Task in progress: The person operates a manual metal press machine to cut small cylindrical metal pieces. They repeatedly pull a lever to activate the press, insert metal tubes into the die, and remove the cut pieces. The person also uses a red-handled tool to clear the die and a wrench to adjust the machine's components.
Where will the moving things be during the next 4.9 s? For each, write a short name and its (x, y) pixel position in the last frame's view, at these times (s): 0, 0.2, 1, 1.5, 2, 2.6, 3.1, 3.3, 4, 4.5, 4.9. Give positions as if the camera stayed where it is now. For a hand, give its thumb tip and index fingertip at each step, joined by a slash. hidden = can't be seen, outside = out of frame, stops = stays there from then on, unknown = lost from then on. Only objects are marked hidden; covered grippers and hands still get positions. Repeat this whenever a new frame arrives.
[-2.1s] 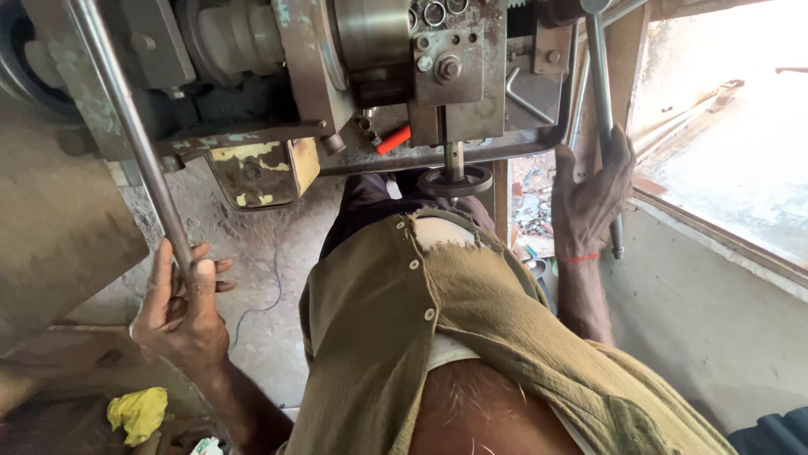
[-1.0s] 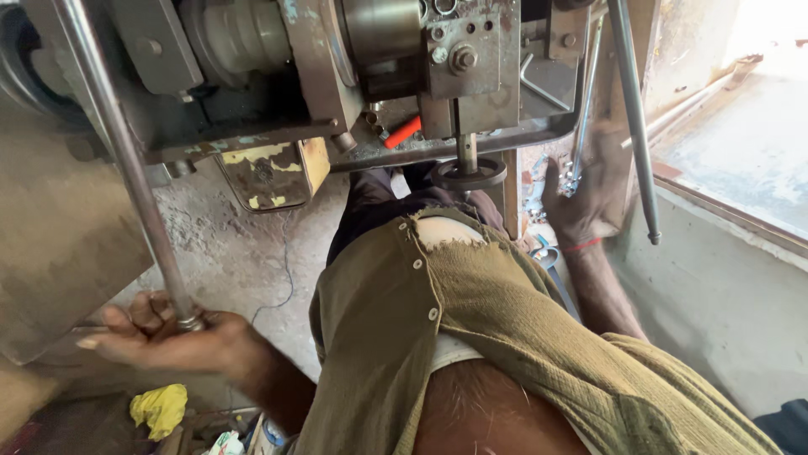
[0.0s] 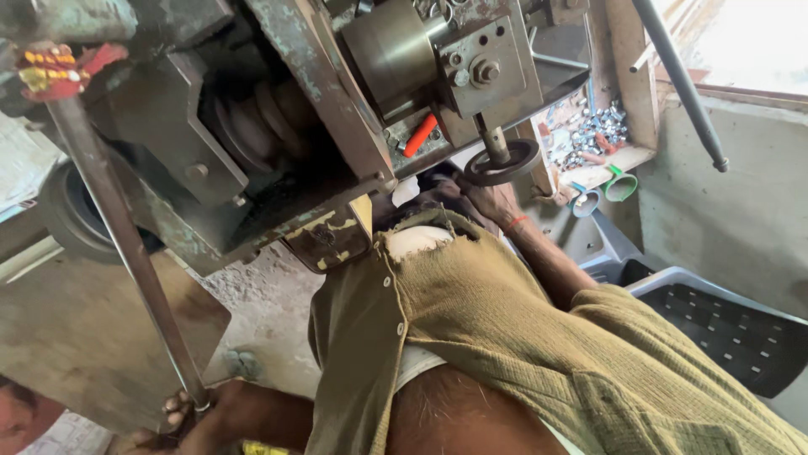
long shiny steel lever: (124, 234) (119, 229) (113, 233) (115, 233) (107, 239) (104, 238) (98, 230) (100, 228) (123, 237) (112, 235) (105, 237)
black handwheel: (501, 162) (502, 163) (490, 166) (491, 167) (489, 170) stops
left hand: outside/(134, 432) outside/(122, 438) (119, 450)/(139, 424) (116, 450)/(136, 427) (116, 454)/(139, 433) outside/(128, 432) outside/(110, 437) (132, 439)/(112, 436) (139, 450)/(157, 425) outside/(116, 437) outside/(129, 434)
right hand: (456, 179)/(462, 186) (463, 190)/(468, 197) (514, 173)/(492, 193) (542, 165)/(515, 190) (550, 160)/(522, 191) (550, 152)/(524, 188) (500, 161)/(495, 164) (467, 197)/(470, 207) (456, 189)/(466, 188) (516, 185)/(506, 185) (488, 184)/(489, 201)

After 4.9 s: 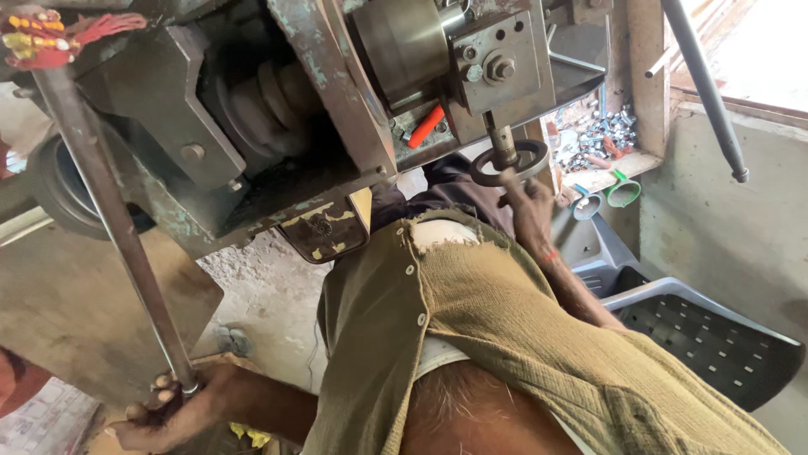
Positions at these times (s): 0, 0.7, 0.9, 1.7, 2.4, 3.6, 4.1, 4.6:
left hand: (126, 434)/(134, 410) (148, 398)/(111, 422) (153, 399)/(121, 419) (118, 437)/(133, 409) (154, 375)/(111, 426) (155, 385)/(115, 422) (118, 437)/(125, 407) (127, 437)/(150, 403)
right hand: (509, 175)/(507, 193) (575, 154)/(538, 184) (577, 151)/(541, 184) (488, 199)/(483, 211) (525, 166)/(522, 157) (572, 148)/(542, 186) (483, 176)/(491, 179) (506, 166)/(502, 165)

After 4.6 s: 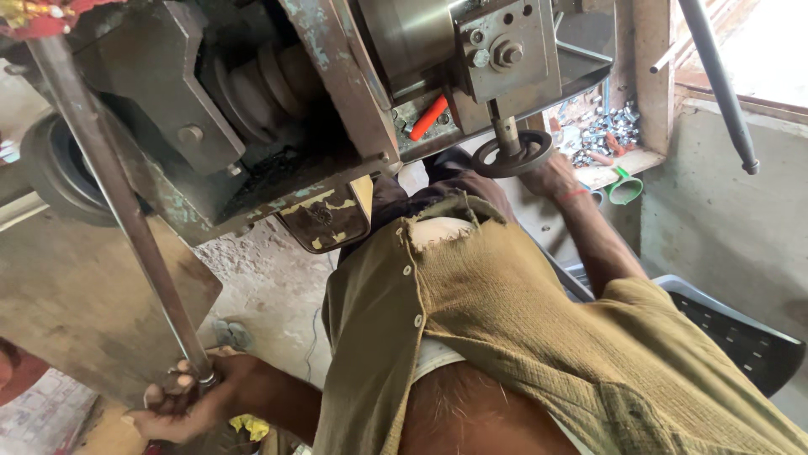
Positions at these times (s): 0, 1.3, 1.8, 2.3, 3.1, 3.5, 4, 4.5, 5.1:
left hand: (127, 426)/(151, 392) (152, 392)/(119, 412) (118, 428)/(138, 399) (157, 388)/(124, 411) (157, 373)/(123, 415) (151, 395)/(114, 416) (159, 372)/(127, 410) (166, 365)/(126, 411) (133, 431)/(151, 397)
right hand: (511, 159)/(507, 158) (576, 144)/(544, 179) (519, 169)/(510, 187) (498, 189)/(495, 199) (503, 167)/(503, 155) (556, 157)/(526, 185) (574, 145)/(545, 181) (477, 173)/(480, 181) (502, 163)/(507, 154)

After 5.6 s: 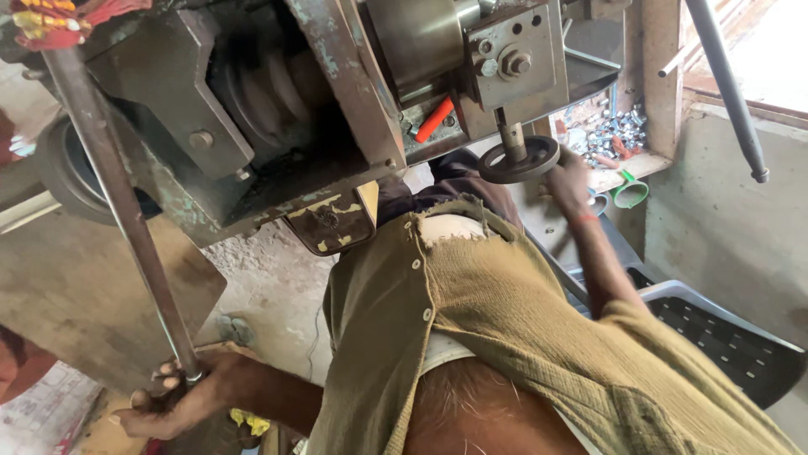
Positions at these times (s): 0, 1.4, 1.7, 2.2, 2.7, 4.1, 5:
left hand: (158, 374)/(126, 409) (156, 374)/(122, 406) (147, 392)/(110, 413) (130, 414)/(143, 391) (121, 417)/(128, 397) (151, 386)/(114, 414) (122, 414)/(135, 395)
right hand: (543, 162)/(537, 151) (517, 170)/(514, 197) (539, 157)/(536, 157) (512, 164)/(507, 156) (491, 175)/(491, 165) (492, 167)/(496, 166) (544, 182)/(534, 181)

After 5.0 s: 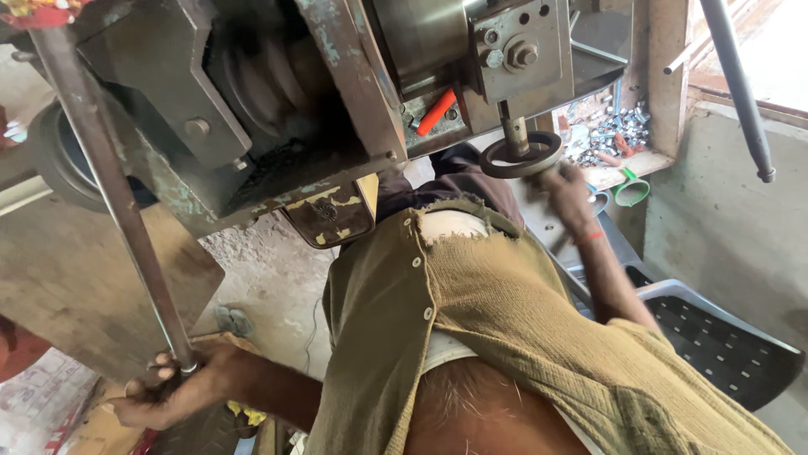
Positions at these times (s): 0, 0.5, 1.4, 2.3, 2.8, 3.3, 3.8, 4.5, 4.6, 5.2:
left hand: (117, 408)/(131, 388) (150, 357)/(108, 408) (161, 353)/(123, 403) (147, 384)/(106, 413) (151, 358)/(112, 408) (120, 414)/(138, 392) (176, 349)/(132, 406) (150, 386)/(108, 408) (154, 389)/(114, 413) (154, 353)/(112, 407)
right hand: (543, 177)/(533, 176) (554, 157)/(526, 181) (568, 153)/(541, 184) (511, 162)/(510, 158) (488, 170)/(490, 159) (578, 149)/(539, 180) (585, 142)/(552, 180) (529, 185)/(522, 190) (482, 186)/(486, 187) (542, 167)/(533, 164)

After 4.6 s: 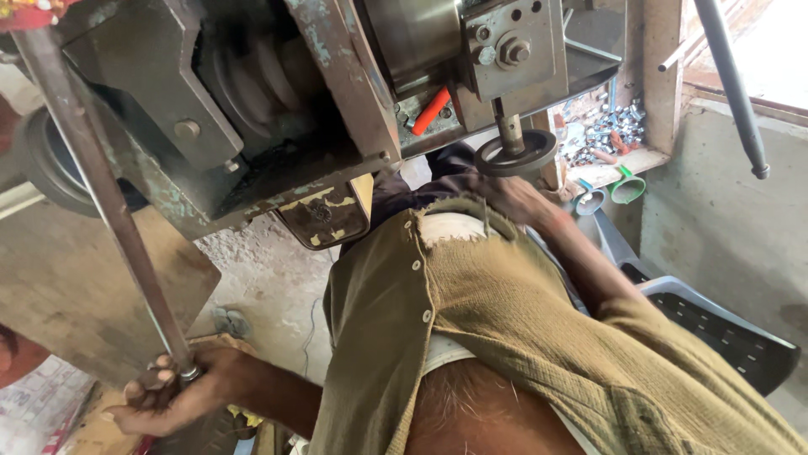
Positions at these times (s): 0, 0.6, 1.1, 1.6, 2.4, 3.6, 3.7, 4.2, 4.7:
left hand: (149, 390)/(109, 415) (149, 354)/(107, 409) (148, 363)/(110, 413) (149, 368)/(107, 405) (149, 369)/(109, 403) (144, 378)/(106, 407) (156, 365)/(127, 400) (112, 417)/(126, 388) (151, 356)/(104, 404)
right hand: (478, 183)/(482, 184) (538, 163)/(530, 161) (561, 151)/(526, 166) (584, 141)/(551, 178) (542, 156)/(538, 147) (539, 158)/(514, 174) (558, 149)/(524, 170) (583, 141)/(550, 177) (465, 170)/(473, 167)

